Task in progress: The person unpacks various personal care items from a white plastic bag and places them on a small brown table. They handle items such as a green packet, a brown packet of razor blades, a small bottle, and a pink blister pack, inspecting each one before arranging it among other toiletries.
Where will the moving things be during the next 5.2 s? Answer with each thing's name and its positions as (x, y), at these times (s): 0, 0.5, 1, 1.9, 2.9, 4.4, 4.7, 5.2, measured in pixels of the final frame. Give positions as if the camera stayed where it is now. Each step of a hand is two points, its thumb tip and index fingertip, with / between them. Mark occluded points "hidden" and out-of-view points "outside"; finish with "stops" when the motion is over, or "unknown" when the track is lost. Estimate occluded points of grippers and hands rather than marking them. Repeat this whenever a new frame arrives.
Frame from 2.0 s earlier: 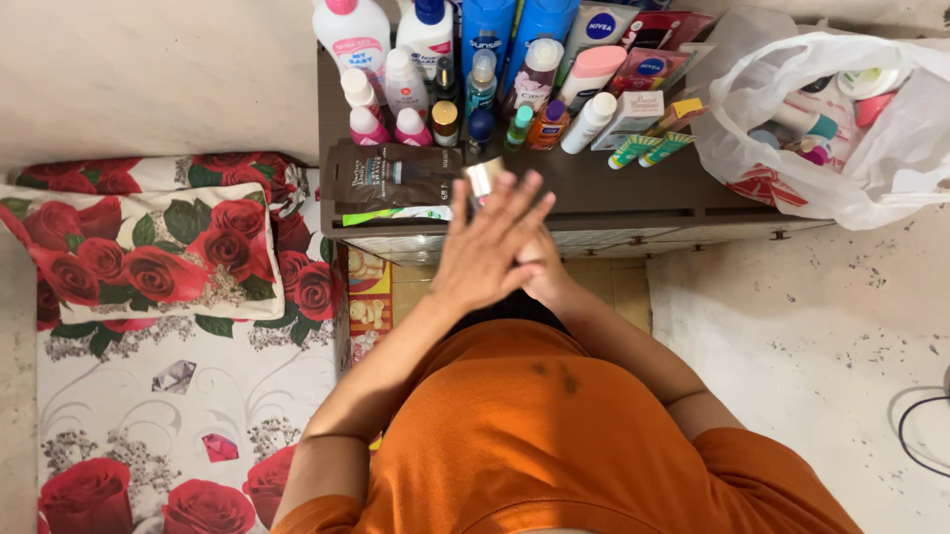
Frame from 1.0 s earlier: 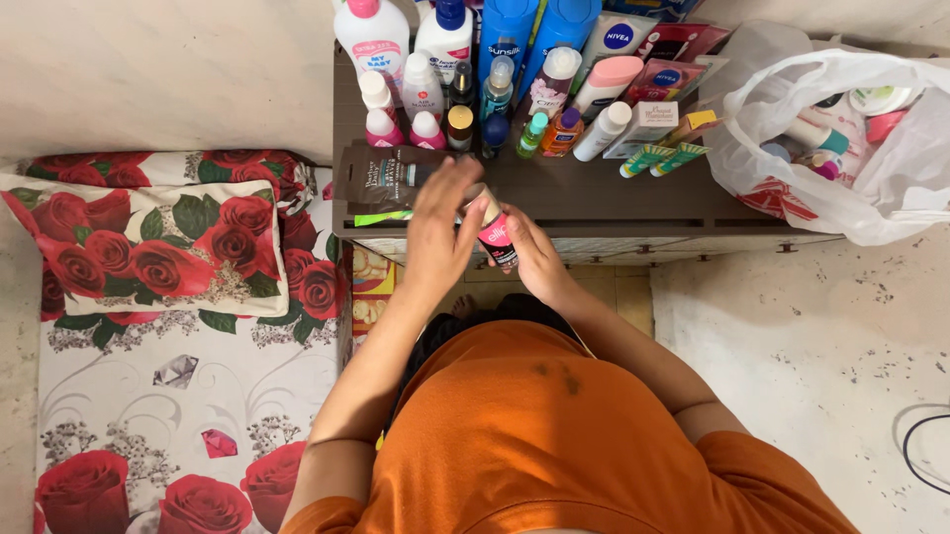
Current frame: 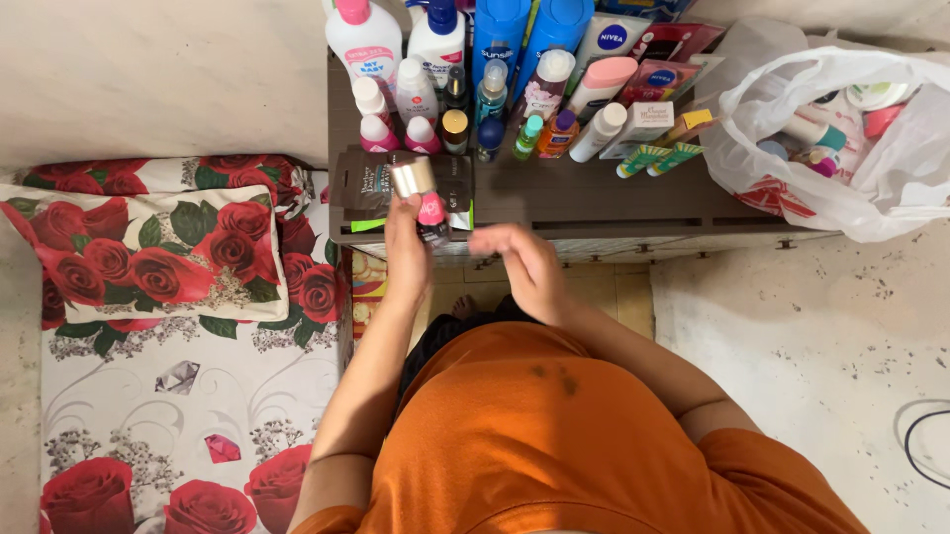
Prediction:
small pink-labelled bottle with gold cap: (425, 200) (508, 254) (482, 262) (457, 219) (479, 205) (590, 161) (602, 161) (640, 178)
left hand: (409, 197)/(425, 195) (492, 242)/(507, 230) (472, 233)/(484, 213) (428, 204)/(461, 206) (447, 188)/(460, 159) (613, 178)/(588, 131) (617, 177)/(598, 130) (630, 199)/(617, 144)
right hand: (494, 246)/(472, 236) (506, 173)/(504, 125) (486, 239)/(462, 183) (462, 246)/(456, 196) (502, 213)/(494, 157) (666, 167)/(623, 135) (669, 185)/(628, 155) (666, 183)/(634, 140)

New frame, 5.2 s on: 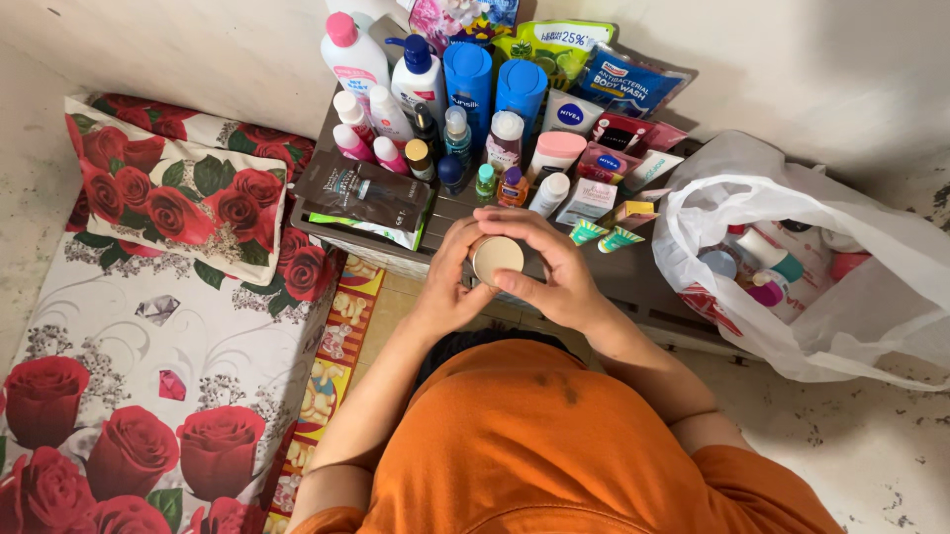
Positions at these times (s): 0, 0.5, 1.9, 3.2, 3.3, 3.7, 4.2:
small pink-labelled bottle with gold cap: (496, 263) (505, 269) (515, 224) (485, 227) (486, 227) (482, 226) (450, 229)
left hand: (501, 278)/(491, 225) (511, 283)/(506, 236) (502, 282)/(513, 283) (473, 247)/(458, 180) (479, 251)/(453, 174) (485, 269)/(460, 195) (413, 209)/(465, 212)
right hand: (498, 276)/(486, 227) (493, 274)/(484, 254) (546, 187)/(503, 183) (514, 238)/(510, 177) (516, 242)/(511, 184) (520, 242)/(509, 194) (492, 285)/(488, 209)

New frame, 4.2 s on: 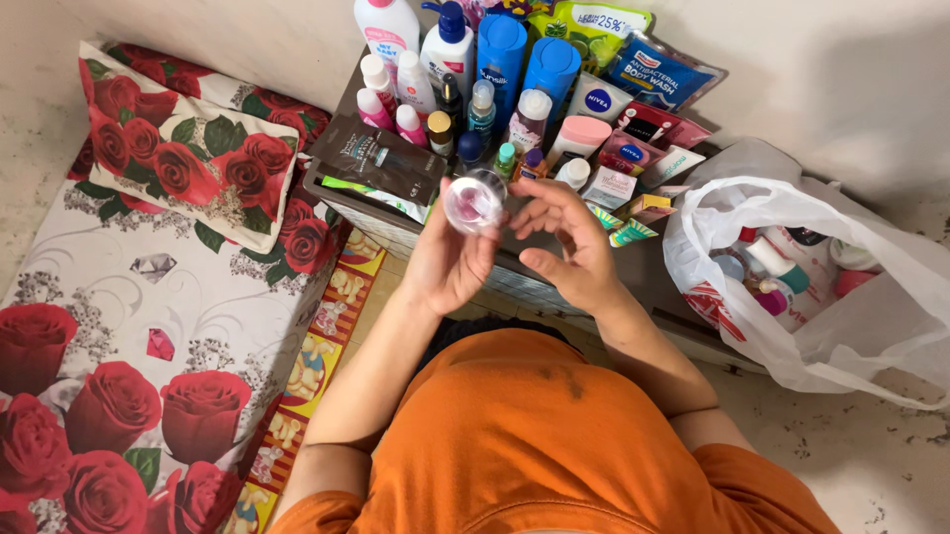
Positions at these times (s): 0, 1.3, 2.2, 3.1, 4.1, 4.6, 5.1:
small pink-labelled bottle with gold cap: (477, 203) (495, 213) (478, 224) (467, 185) (462, 199) stops
left hand: (442, 179)/(493, 188) (465, 197)/(483, 192) (471, 210)/(472, 214) (470, 268)/(458, 220) (460, 248)/(456, 224) (545, 292)/(570, 260) (638, 333)/(664, 313)
right hand: (519, 259)/(522, 183) (532, 219)/(517, 179) (493, 220)/(486, 192) (457, 208)/(474, 186) (468, 224)/(484, 197) (592, 308)/(594, 297) (781, 341)/(786, 333)

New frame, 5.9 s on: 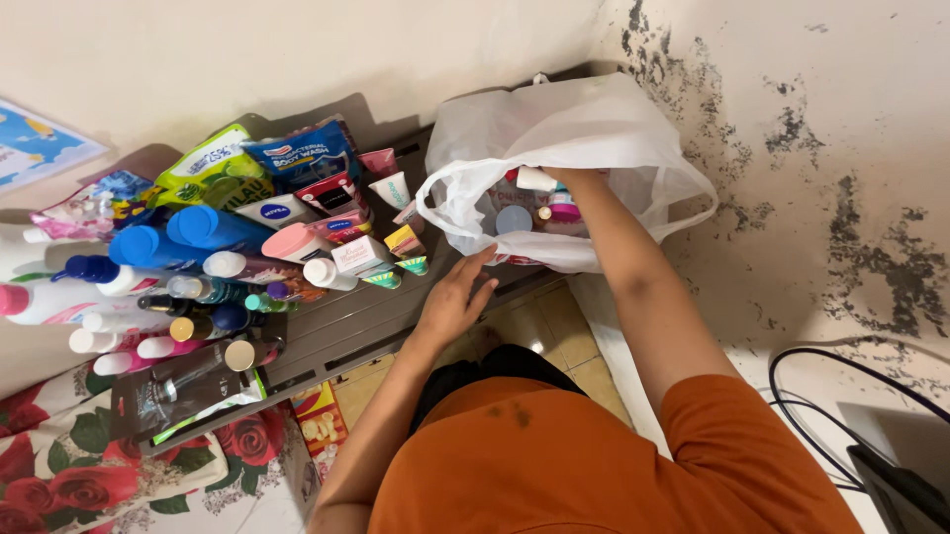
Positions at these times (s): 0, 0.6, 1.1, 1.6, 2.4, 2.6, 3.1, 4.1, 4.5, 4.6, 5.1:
pink and black blister pack: hidden (548, 190) (365, 316) (174, 461) (156, 468) (208, 467) (171, 491) (118, 485) (142, 481) (127, 479) (100, 494)
left hand: (494, 285)/(492, 247) (491, 281)/(491, 242) (352, 313)/(370, 301) (131, 479)/(163, 411) (116, 503)/(145, 430) (147, 467)/(216, 434) (95, 495)/(183, 446) (38, 501)/(112, 446) (65, 493)/(129, 438) (61, 502)/(125, 442) (10, 518)/(91, 450)
right hand: (537, 141)/(531, 128) (567, 188)/(559, 171) (376, 341)/(374, 298) outside/(128, 450) outside (110, 495)/(75, 449) (127, 491)/(91, 454) outside/(126, 497) outside/(75, 497) outside/(71, 498) outside

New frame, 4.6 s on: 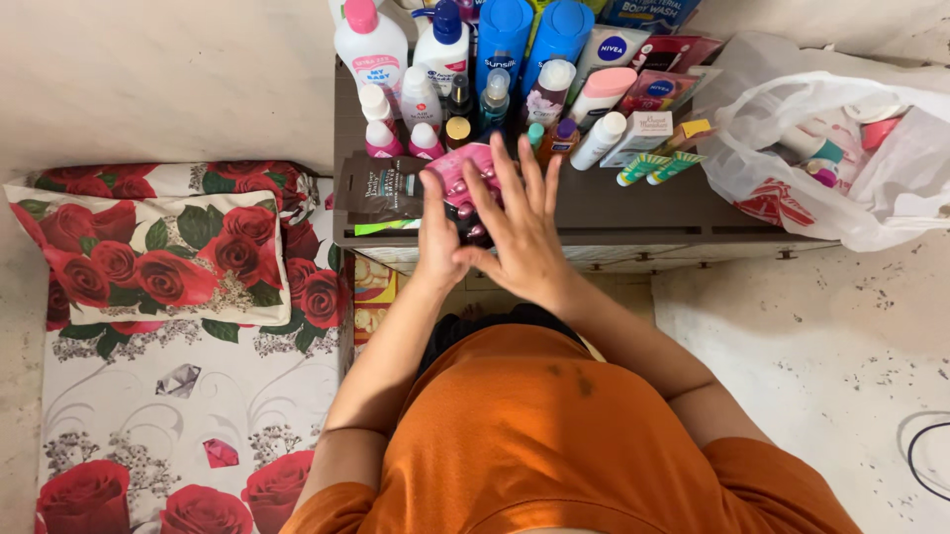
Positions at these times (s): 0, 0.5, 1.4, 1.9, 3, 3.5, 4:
pink and black blister pack: (466, 190) (458, 183) (491, 209) (505, 197) (538, 185) (512, 192) (510, 197)
left hand: (418, 174)/(475, 158) (391, 158)/(472, 142) (459, 182)/(497, 173) (498, 188)/(501, 179) (516, 215)/(502, 161) (524, 223)/(513, 157) (513, 216)/(503, 157)
right hand: (451, 257)/(467, 163) (474, 290)/(461, 251) (547, 197)/(516, 132) (508, 216)/(511, 179) (555, 192)/(550, 167) (525, 219)/(516, 185) (525, 220)/(514, 190)

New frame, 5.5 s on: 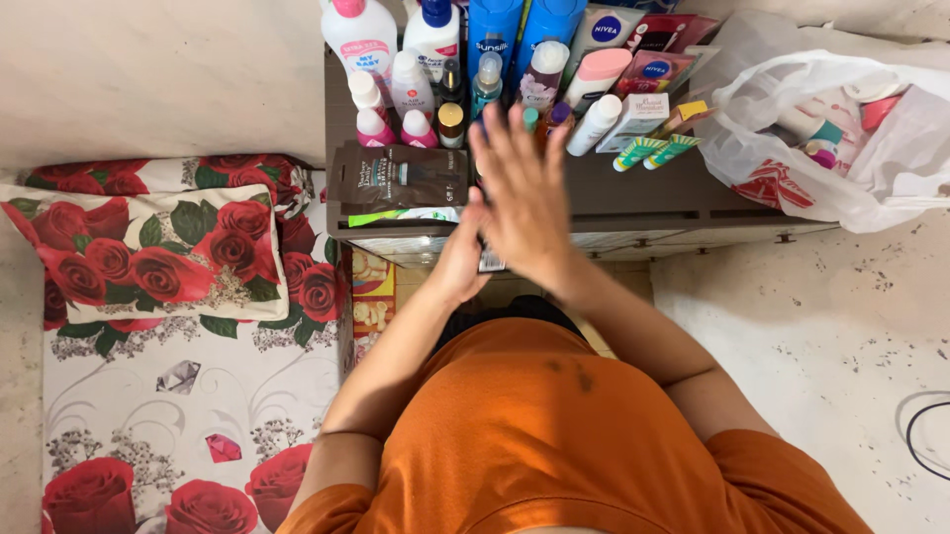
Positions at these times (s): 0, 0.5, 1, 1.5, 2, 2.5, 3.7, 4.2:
pink and black blister pack: (491, 245) (427, 183) (496, 252) (473, 200) (493, 238) (502, 198) (498, 212) (498, 212)
left hand: (467, 198)/(509, 185) (364, 163)/(442, 140) (465, 203)/(511, 192) (425, 181)/(503, 179) (454, 206)/(515, 212) (451, 203)/(501, 176) (487, 209)/(500, 196) (496, 214)/(509, 199)
right hand: (463, 203)/(480, 129) (466, 297)/(447, 276) (450, 222)/(435, 140) (460, 257)/(454, 200) (491, 163)/(494, 103) (444, 263)/(441, 175) (527, 207)/(534, 174) (516, 261)/(496, 195)

